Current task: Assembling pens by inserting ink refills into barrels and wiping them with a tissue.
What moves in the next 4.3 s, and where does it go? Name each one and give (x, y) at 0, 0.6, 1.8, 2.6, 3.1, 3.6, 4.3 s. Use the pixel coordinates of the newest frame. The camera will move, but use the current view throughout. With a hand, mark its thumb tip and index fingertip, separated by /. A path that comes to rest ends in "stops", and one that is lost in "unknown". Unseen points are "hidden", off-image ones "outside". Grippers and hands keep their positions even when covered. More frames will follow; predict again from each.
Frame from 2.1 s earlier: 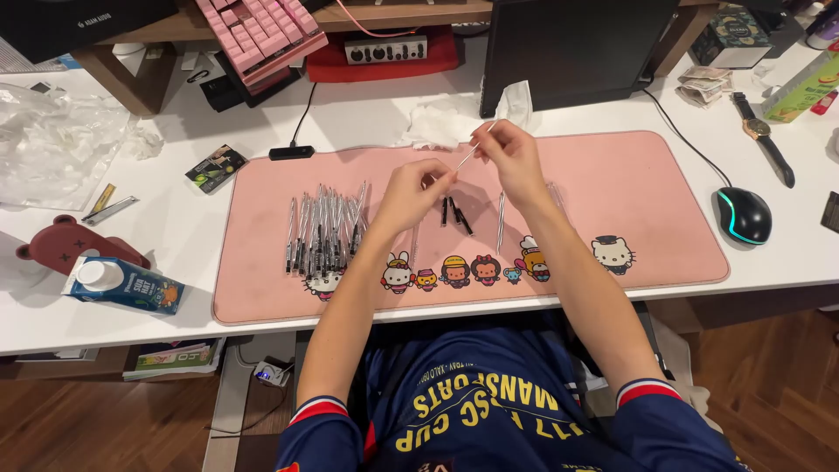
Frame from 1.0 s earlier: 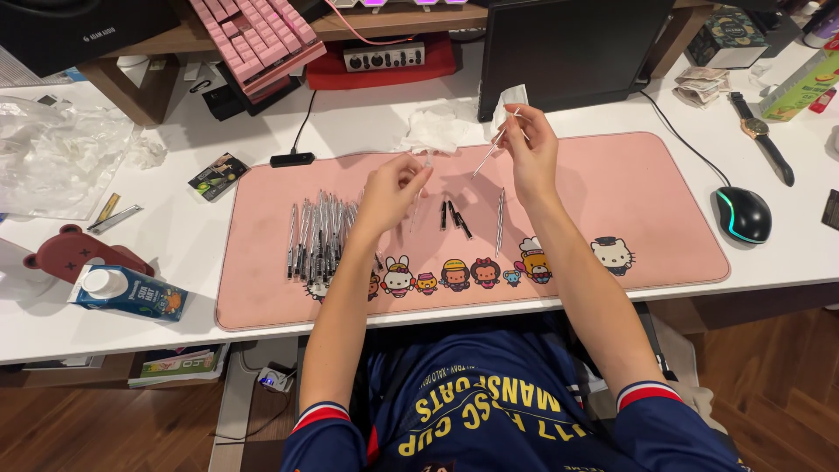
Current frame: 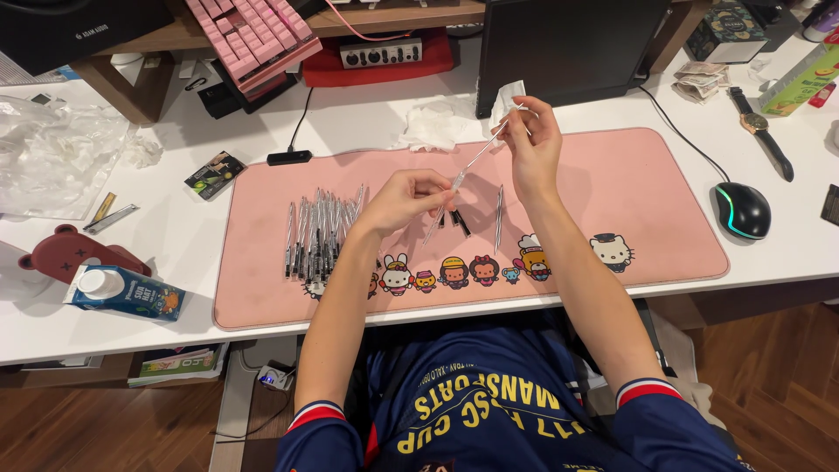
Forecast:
thin white ink refill: (485, 148) (443, 190) (410, 226) (412, 234) stops
clear pen barrel: (443, 207) (439, 198) (408, 214) (412, 234) stops
black pen grip tip: (456, 218) (456, 218) (458, 214) (451, 152) (442, 149) stops
small white tissue: (506, 102) (506, 102) (506, 102) (506, 102) (506, 102) (504, 110) (446, 127)
left hand: (453, 199)/(456, 188) (449, 185)/(451, 175) (412, 200)/(397, 207) (452, 178)/(459, 180) (442, 170)/(446, 170) stops
right hand: (514, 112)/(517, 99) (456, 147)/(453, 147) (466, 230)/(480, 223) (453, 170)/(447, 165) (450, 155)/(450, 143) (493, 149)/(497, 139) (463, 143)/(462, 124)

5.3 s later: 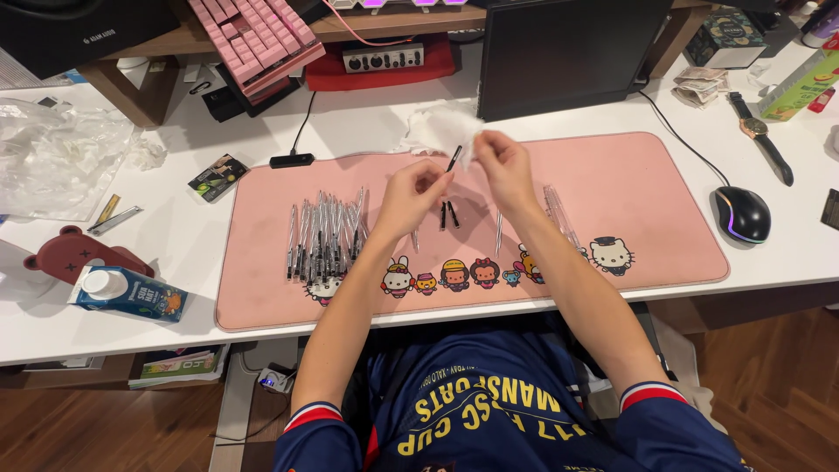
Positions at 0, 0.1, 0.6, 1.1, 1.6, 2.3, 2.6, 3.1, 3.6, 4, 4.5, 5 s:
black pen grip tip: (454, 157) (451, 155) (450, 170) (449, 161) (454, 154) (437, 164) (424, 160) (434, 167) (444, 166) (446, 162) stops
small white tissue: (461, 132) (466, 128) (446, 141) (448, 141) (455, 140) (441, 141) (447, 142) (440, 143) (449, 147) stops
left hand: (451, 176)/(449, 181) (451, 174)/(447, 180) (454, 178)/(450, 184) (445, 169)/(446, 176) (443, 168)/(444, 172) (429, 157)/(431, 160) (414, 147)/(420, 149) (446, 163)/(431, 161) (452, 172)/(440, 163) (441, 166)/(443, 171) (450, 169)/(443, 161) (443, 167)/(441, 168)
right hand: (475, 138)/(470, 138) (486, 131)/(480, 128) (456, 155)/(453, 157) (461, 151)/(457, 154) (470, 141)/(465, 144) (448, 167)/(450, 159) (455, 155)/(457, 147) (446, 170)/(446, 164) (458, 156)/(459, 154) stops

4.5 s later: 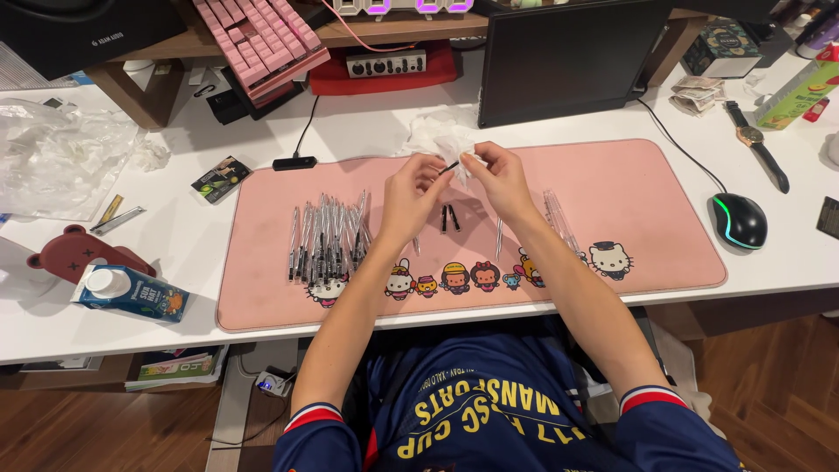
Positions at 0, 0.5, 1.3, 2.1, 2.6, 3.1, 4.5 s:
thin white ink refill: (416, 244) (416, 244) (416, 244) (416, 244) (416, 244) (414, 230) (424, 211)
clear pen barrel: (416, 244) (416, 244) (416, 244) (416, 244) (416, 244) (412, 222) (427, 205)
black pen grip tip: (448, 167) (450, 165) (426, 144) (440, 151) (453, 163) (465, 159) (474, 156)
left hand: (452, 173)/(444, 165) (445, 171)/(442, 172) (410, 153)/(419, 165) (428, 160)/(429, 166) (442, 169)/(445, 176) (418, 198)/(400, 202) (439, 187)/(434, 189)
right hand: (460, 156)/(463, 154) (459, 157)/(460, 156) (460, 159)/(465, 154) (462, 155)/(463, 135) (462, 156)/(461, 147) (476, 145)/(477, 138) (484, 139)/(486, 132)

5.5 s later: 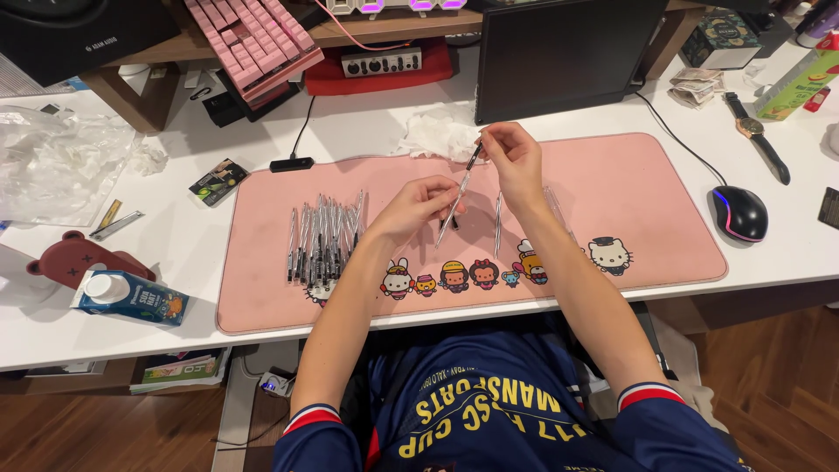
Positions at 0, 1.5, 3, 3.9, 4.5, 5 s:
thin white ink refill: (452, 210) (439, 204) (451, 189) (416, 149) (450, 165) (424, 153)
clear pen barrel: (454, 207) (441, 200) (452, 185) (416, 149) (451, 164) (422, 152)
black pen grip tip: (473, 156) (456, 165) (466, 144) (442, 167) (470, 152) (387, 136)
left hand: (457, 191)/(463, 191) (447, 180)/(454, 178) (452, 182)/(460, 179) (419, 154)/(419, 150) (447, 173)/(446, 160) (420, 153)/(420, 150)
right hand: (483, 134)/(485, 129) (463, 151)/(462, 149) (460, 156)/(464, 125) (441, 179)/(449, 174) (470, 147)/(467, 149) (449, 172)/(449, 165)

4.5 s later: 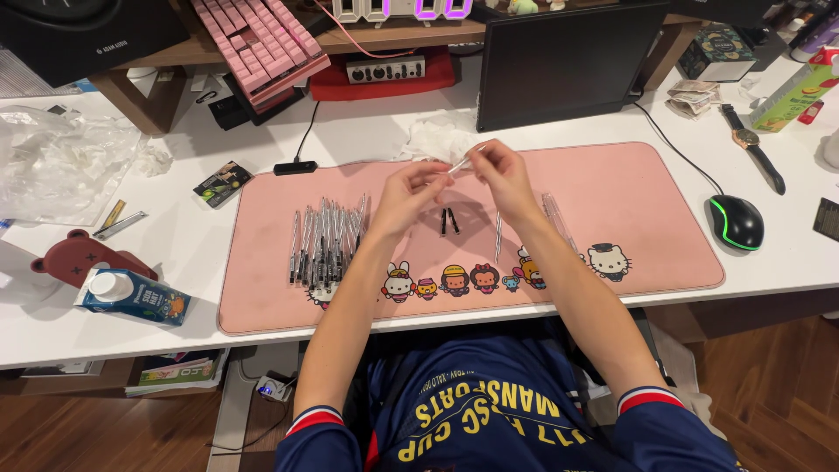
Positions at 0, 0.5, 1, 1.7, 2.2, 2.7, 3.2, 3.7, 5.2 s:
thin white ink refill: (452, 170) (428, 158) (447, 195) (452, 192) (443, 169) (437, 159) hidden hidden hidden
clear pen barrel: (454, 169) (425, 156) (447, 191) (454, 188) (446, 167) (440, 159) (361, 195) hidden hidden
black pen grip tip: (472, 157) (391, 141) (451, 148) (468, 155) (479, 148) (473, 159) hidden hidden hidden
small white tissue: (452, 142) (452, 142) (452, 142) (452, 142) (452, 142) (452, 142) (452, 142) (452, 142) (489, 138)
clear pen barrel: hidden hidden hidden hidden hidden hidden hidden (558, 214) (396, 122)
left hand: (449, 178)/(449, 165) (423, 158)/(423, 155) (452, 176)/(458, 176) (456, 179)/(464, 176) (447, 174)/(444, 163) (428, 161)/(427, 153) (367, 185)/(358, 176) (360, 198)/(346, 195) (397, 147)/(405, 157)
right hand: (472, 153)/(469, 154) (452, 177)/(451, 170) (463, 161)/(457, 135) (466, 156)/(469, 132) (466, 156)/(463, 156) (459, 164)/(455, 157) (504, 137)/(493, 139) (566, 200)/(574, 204) (497, 151)/(503, 134)

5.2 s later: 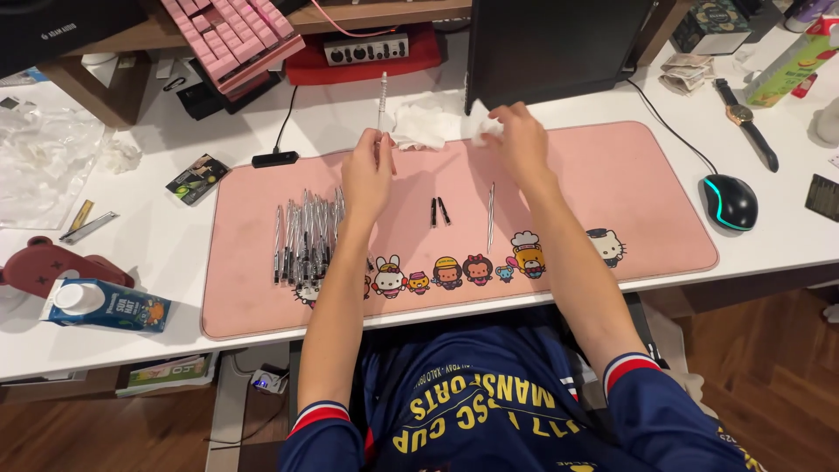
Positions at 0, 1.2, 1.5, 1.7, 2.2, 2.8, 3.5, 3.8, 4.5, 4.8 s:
crumpled white tissue: (425, 122) (413, 125) (411, 126) (425, 122) (442, 125) (446, 135) (459, 123) (468, 121) (447, 127) (438, 141)
clear pen barrel: (381, 111) (380, 114) (376, 109) (393, 123) (432, 125) (464, 122) (444, 138) (437, 131) (431, 143) (426, 150)
left hand: (384, 139)/(392, 149) (385, 142)/(388, 150) (378, 138)/(385, 148) (393, 140)/(400, 144) (426, 150)/(439, 161) (438, 160)/(444, 175) (437, 150)/(435, 143) (406, 137)/(405, 132) (416, 145)/(417, 141) (438, 156)/(424, 153)
right hand: (488, 138)/(494, 120) (418, 145)/(407, 138) (419, 119)/(416, 109) (448, 116)/(449, 105) (452, 134)/(437, 132) (453, 132)/(447, 130) (476, 114)/(470, 112) (489, 112)/(485, 109) (460, 127)/(450, 118) (443, 144)/(435, 132)

